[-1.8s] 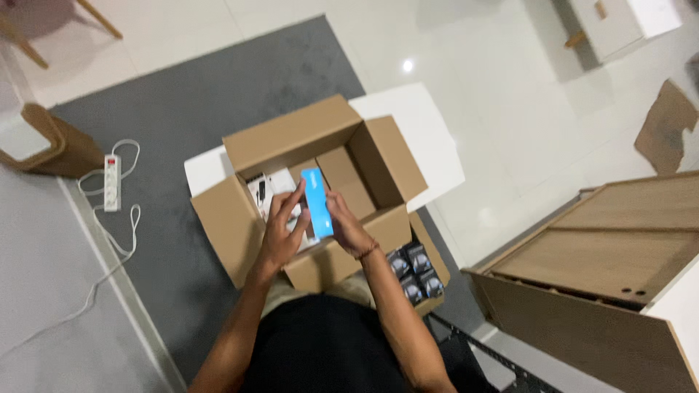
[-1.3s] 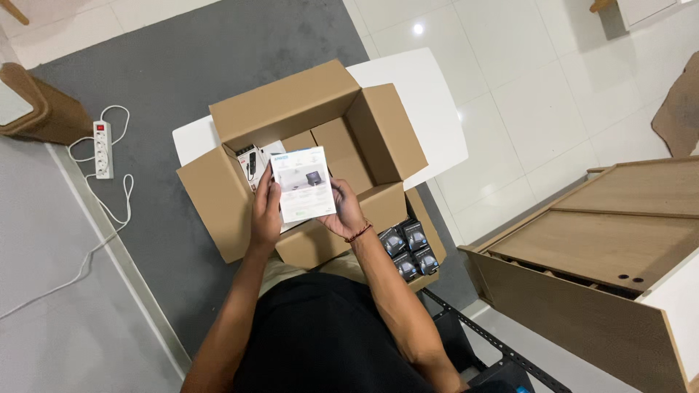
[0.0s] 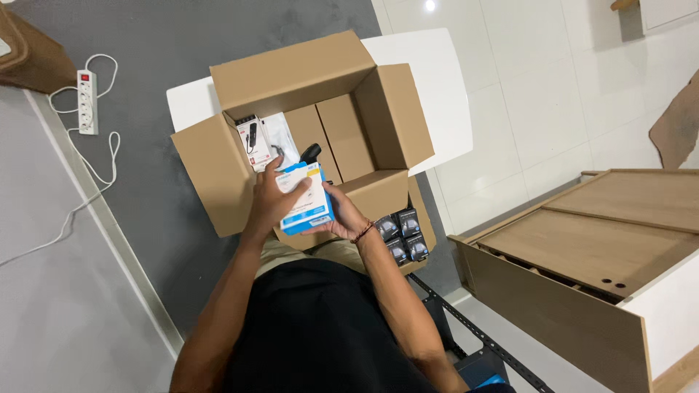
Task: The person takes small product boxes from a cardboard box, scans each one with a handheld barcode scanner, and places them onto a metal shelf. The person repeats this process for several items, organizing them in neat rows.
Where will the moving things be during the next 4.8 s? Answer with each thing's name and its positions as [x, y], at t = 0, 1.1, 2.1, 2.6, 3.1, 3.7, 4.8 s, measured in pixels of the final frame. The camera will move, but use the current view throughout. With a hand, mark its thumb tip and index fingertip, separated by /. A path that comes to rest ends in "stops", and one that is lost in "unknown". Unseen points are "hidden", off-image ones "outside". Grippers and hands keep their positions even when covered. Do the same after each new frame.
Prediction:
blue and white Anker charger box: [304, 199] [294, 191] [273, 167] [265, 152] [270, 151] [269, 161] [288, 166]
black handheld barcode scanner: [311, 154] [316, 164] [328, 159] [311, 170] [311, 187] [322, 179] [315, 162]
left hand: [311, 183]/[282, 159] [266, 179]/[291, 177] [243, 164]/[269, 159] [232, 142]/[266, 142] [236, 142]/[270, 143] [236, 149]/[268, 144] [261, 157]/[283, 147]
right hand: [321, 181]/[301, 191] [319, 181]/[328, 170] [319, 169]/[318, 181] [299, 176]/[302, 197] [299, 194]/[305, 212] [309, 188]/[314, 201] [323, 172]/[324, 160]

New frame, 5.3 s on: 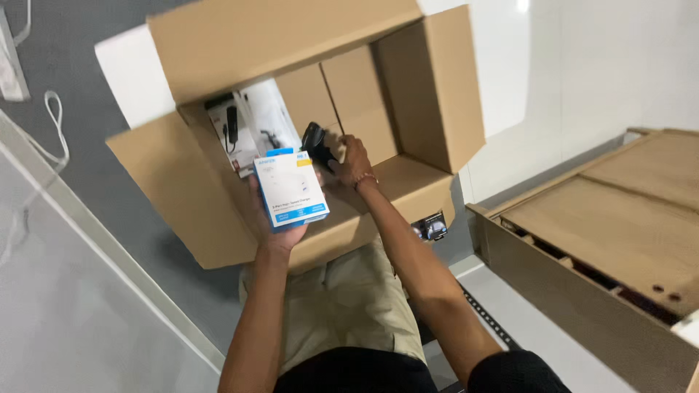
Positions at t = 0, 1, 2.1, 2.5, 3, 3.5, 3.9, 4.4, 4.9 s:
blue and white Anker charger box: [291, 189] [394, 273] outside outside outside outside outside outside hidden
black handheld barcode scanner: [318, 145] [308, 127] stops
left hand: [251, 176]/[287, 156] [394, 247]/[398, 230] outside outside outside outside outside/[517, 392] [369, 280]/[371, 274] [292, 204]/[297, 199]
right hand: [331, 157]/[340, 140] [396, 290]/[414, 264] outside outside outside outside outside [390, 311]/[393, 305] [307, 190]/[307, 173]

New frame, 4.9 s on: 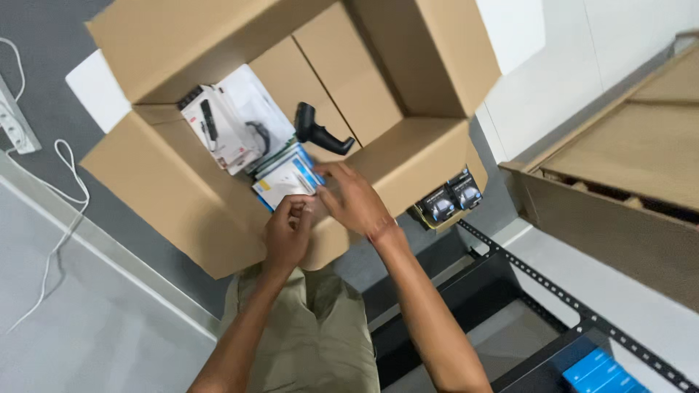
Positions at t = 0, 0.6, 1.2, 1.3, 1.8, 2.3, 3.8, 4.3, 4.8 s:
blue and white Anker charger box: [287, 181] [281, 186] [291, 159] [290, 162] [306, 167] [300, 171] [262, 168] [288, 149] [282, 157]
left hand: [308, 209]/[311, 202] [281, 183]/[279, 176] [257, 166]/[246, 154] [254, 161]/[245, 151] [268, 178]/[282, 153] [265, 180]/[254, 148] [224, 134]/[260, 143] [247, 146]/[239, 144] [220, 142]/[270, 142]
right hand: [320, 189]/[315, 171] [302, 185]/[296, 168] [316, 155]/[319, 139] [313, 165]/[320, 146] [307, 188]/[310, 152] [343, 176]/[310, 177] [270, 154]/[280, 110] [301, 121]/[303, 115] [316, 138]/[293, 147]

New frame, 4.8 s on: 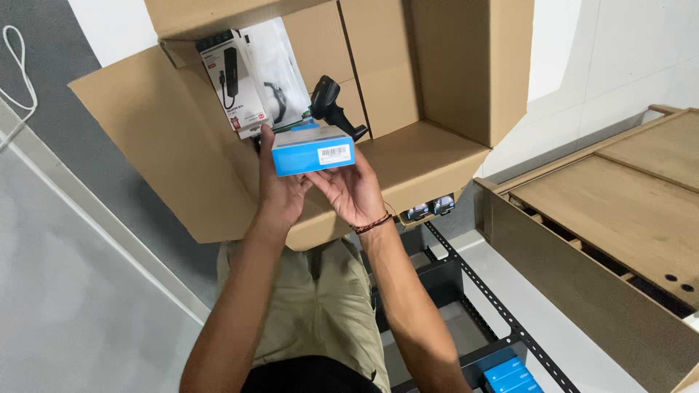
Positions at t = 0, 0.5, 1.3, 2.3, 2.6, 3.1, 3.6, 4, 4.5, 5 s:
blue and white Anker charger box: [312, 150] [277, 153] [297, 145] [326, 99] [330, 97] [328, 103] [330, 126] [335, 136] [331, 144] [345, 156]
black handheld barcode scanner: [330, 105] [330, 105] [326, 110] [412, 275] [402, 281] [408, 271] [393, 111] [354, 91] [344, 97] [348, 100]
left hand: [258, 123]/[299, 128] [238, 128]/[279, 122] [257, 117]/[276, 112] [282, 58]/[323, 66] [283, 57]/[323, 69] [281, 65]/[322, 71] [294, 98]/[330, 84] [309, 107]/[339, 98] [311, 108]/[342, 112] [336, 121]/[360, 122]
right hand: [355, 142]/[324, 141] [320, 161]/[324, 133] [341, 143]/[345, 109] [383, 279]/[371, 295] [375, 292]/[362, 300] [380, 276]/[370, 289] [374, 119]/[390, 107] [356, 112]/[365, 104] [351, 117]/[356, 103] [397, 142]/[396, 129]

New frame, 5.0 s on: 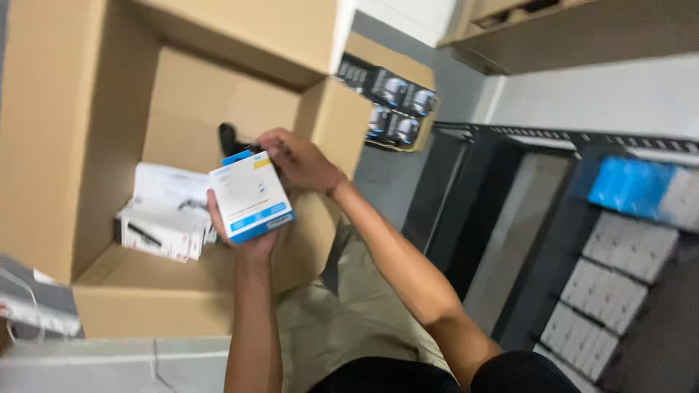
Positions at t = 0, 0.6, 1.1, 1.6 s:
blue and white Anker charger box: [251, 196] [451, 205] [545, 243] [632, 224]
left hand: [209, 190]/[234, 164] [424, 187]/[426, 161] [525, 244]/[518, 217] [612, 211]/[616, 195]
right hand: [270, 145]/[260, 137] [474, 228]/[491, 196] [518, 264]/[568, 239] [603, 237]/[654, 233]

